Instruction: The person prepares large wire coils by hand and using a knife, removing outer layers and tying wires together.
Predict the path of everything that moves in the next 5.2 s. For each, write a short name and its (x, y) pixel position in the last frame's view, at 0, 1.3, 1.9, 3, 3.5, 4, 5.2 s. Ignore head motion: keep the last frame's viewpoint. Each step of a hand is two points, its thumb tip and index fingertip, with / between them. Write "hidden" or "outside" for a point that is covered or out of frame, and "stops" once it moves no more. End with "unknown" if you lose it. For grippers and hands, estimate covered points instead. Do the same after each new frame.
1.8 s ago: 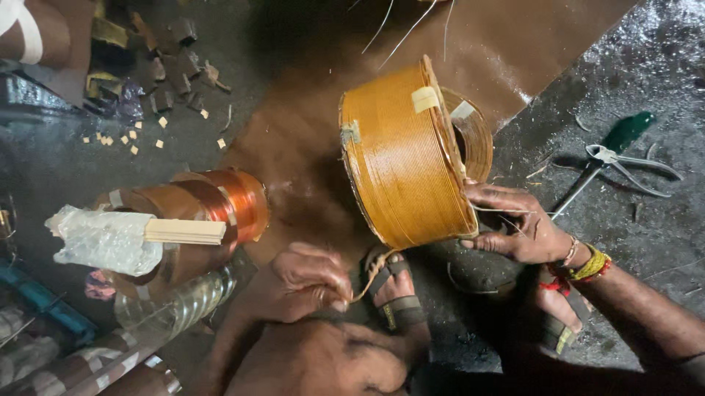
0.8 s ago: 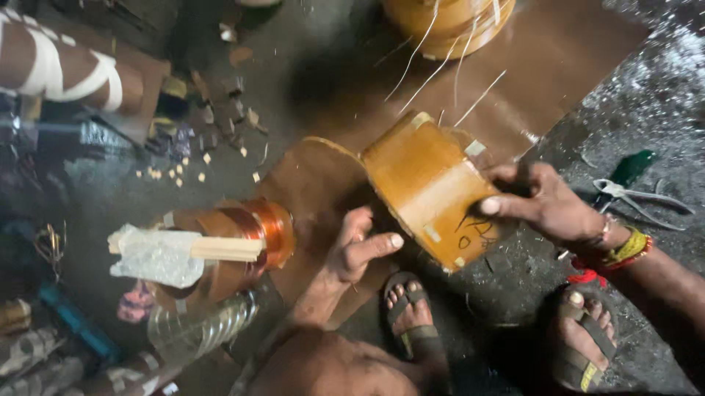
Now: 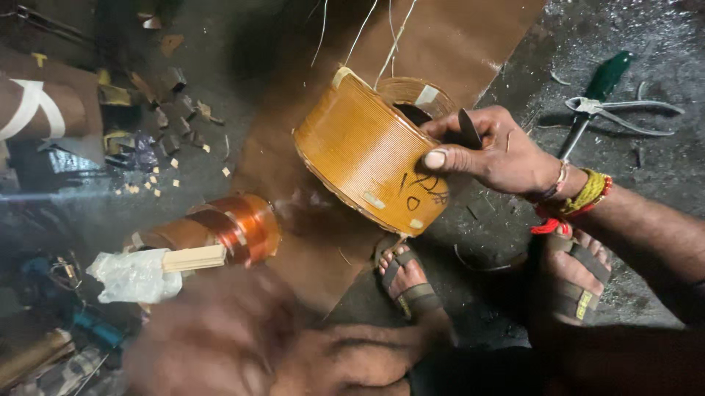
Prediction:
large amber wire coil: (372, 154) (401, 161) (394, 150) (377, 146) (385, 157) (389, 155) (397, 144)
flat steel knife: (468, 129) (463, 115) hidden hidden (482, 187) (486, 176) (462, 218)
left hand: (293, 261)/(280, 239) (394, 225)/(389, 185) (400, 243)/(385, 209) (390, 250)/(392, 219) (355, 217)/(377, 202) (283, 94)/(274, 80) (358, 337)/(347, 299)
right hand: (434, 164)/(419, 139) (435, 163)/(422, 143) (459, 193)/(436, 145) (459, 189)/(441, 158) (452, 205)/(444, 170) (456, 203)/(446, 167) (424, 227)/(461, 145)

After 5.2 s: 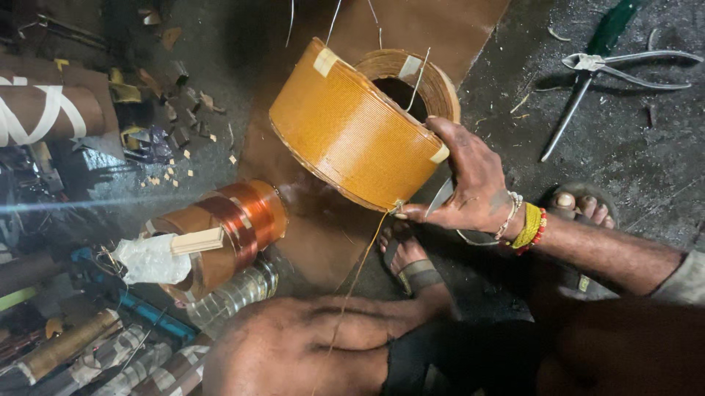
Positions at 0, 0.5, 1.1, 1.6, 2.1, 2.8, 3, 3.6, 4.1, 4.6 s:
large amber wire coil: (359, 130) (362, 136) (359, 142) (358, 146) (359, 141) (357, 132) (336, 125) (372, 129) (360, 138) (373, 140)
flat steel knife: (442, 198) (443, 252) (442, 266) (448, 276) (450, 226) hidden hidden hidden (607, 149) (607, 149)
plastic-wrapped bundle of wooden strips: (165, 254) (165, 254) (165, 254) (165, 254) (165, 254) (118, 268) (87, 289) (321, 196) stops
left hand: (329, 323)/(314, 287) (338, 322)/(324, 285) (341, 321)/(327, 281) (341, 325)/(325, 284) (337, 318)/(320, 275) (193, 254)/(200, 206) (311, 229)/(271, 163) (332, 190)/(286, 139) (330, 203)/(270, 144) (360, 204)/(360, 163)
right hand: (407, 211)/(433, 122) (423, 223)/(399, 220) (421, 229)/(403, 231) (414, 236)/(413, 227) (407, 217)/(431, 182) (436, 187)/(413, 136) (410, 186)/(397, 132) (545, 60)/(543, 50) (462, 142)/(447, 121) (445, 198)/(422, 133)

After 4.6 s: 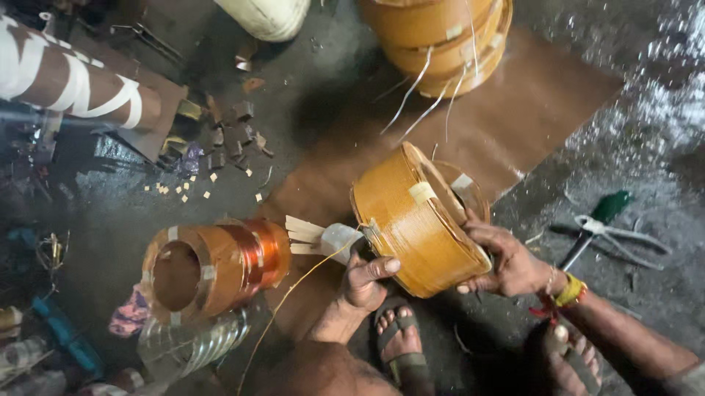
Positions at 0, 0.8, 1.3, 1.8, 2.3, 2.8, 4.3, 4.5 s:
large amber wire coil: (419, 220) (419, 177) (413, 204) (403, 207) (410, 212) (408, 221) (411, 210) (410, 214)
left hand: (392, 269)/(398, 234) (365, 289)/(362, 255) (414, 284)/(412, 255) (454, 280)/(431, 233) (426, 296)/(433, 245) (420, 266)/(431, 261) (402, 266)/(412, 261) (398, 267)/(400, 272)
right hand: (461, 290)/(460, 231) (453, 250)/(433, 225) (461, 282)/(443, 254) (485, 228)/(477, 217) (499, 255)/(486, 276) (481, 228)/(479, 265) (466, 243)/(448, 236) (465, 225)/(457, 230)

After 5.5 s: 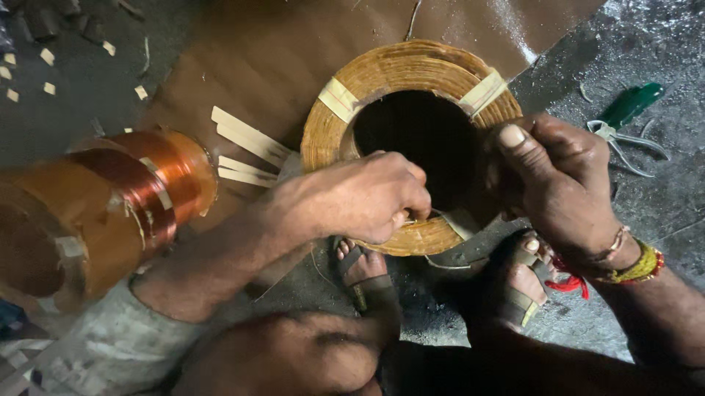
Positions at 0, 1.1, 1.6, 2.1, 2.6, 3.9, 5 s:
large amber wire coil: (412, 148) (426, 169) (428, 188) (416, 178) (434, 140) (373, 134) (373, 134)
flat steel knife: (611, 254) (611, 254) (611, 254) (611, 254) hidden (551, 270) hidden
left hand: (401, 217)/(426, 219) (400, 221)/(403, 213) (417, 263)/(413, 247) (334, 315)/(336, 290) (281, 283)/(265, 252) (372, 237)/(370, 211) (349, 361)/(369, 329)
right hand: (513, 136)/(503, 157) (516, 138)/(513, 123) (500, 177)/(510, 119) (446, 256)/(427, 207) (477, 186)/(433, 172) (557, 240)/(544, 226) (500, 276)/(476, 250)

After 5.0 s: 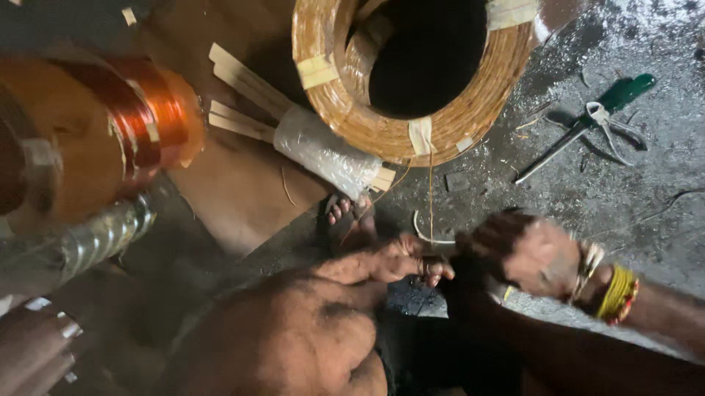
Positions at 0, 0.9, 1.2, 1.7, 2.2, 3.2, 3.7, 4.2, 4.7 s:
flat steel knife: hidden hidden hidden (449, 219) (413, 218) (415, 203) (382, 219) (375, 259) hidden
left hand: (344, 319)/(363, 290) (370, 285)/(378, 270) (405, 223)/(401, 220) (391, 215)/(400, 214) (375, 230)/(387, 229) (340, 210)/(347, 209) (350, 244)/(361, 245) (351, 270)/(363, 272) (367, 306)/(377, 298)
right hand: (484, 255)/(464, 227) (493, 230)/(476, 208) (507, 300)/(494, 288) (488, 233)/(466, 212) (445, 245)/(434, 212) (439, 235)/(439, 199) (413, 252)/(398, 227) (396, 258)/(389, 249) (396, 271)/(379, 246)

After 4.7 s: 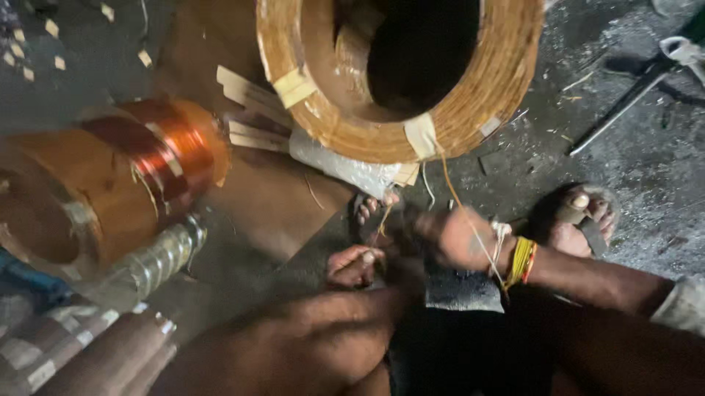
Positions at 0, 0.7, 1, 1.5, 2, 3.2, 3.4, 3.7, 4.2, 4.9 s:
large amber wire coil: (399, 61) (399, 61) (399, 61) (399, 61) (399, 61) (399, 61) (399, 61) (399, 61) (399, 61) outside
metal cutting pliers: (685, 57) (685, 57) (685, 57) (685, 57) (685, 57) (398, 241) (388, 256) (392, 258) (398, 285) (631, 219)
left hand: (372, 294)/(387, 283) (354, 333)/(370, 316) (369, 322)/(387, 298) (349, 317)/(360, 294) (367, 219)/(365, 222) (314, 282)/(304, 267) (310, 287)/(297, 271) (308, 289)/(294, 274) (320, 282)/(307, 267) (434, 133)/(474, 32)
right hand: (427, 245)/(406, 220) (421, 254)/(408, 250) (416, 254)/(400, 243) (409, 251)/(401, 239) (564, 173)/(569, 148) (437, 256)/(438, 244) (423, 269)/(432, 258) (420, 271)/(429, 256) (423, 273)/(402, 248) (511, 201)/(516, 168)

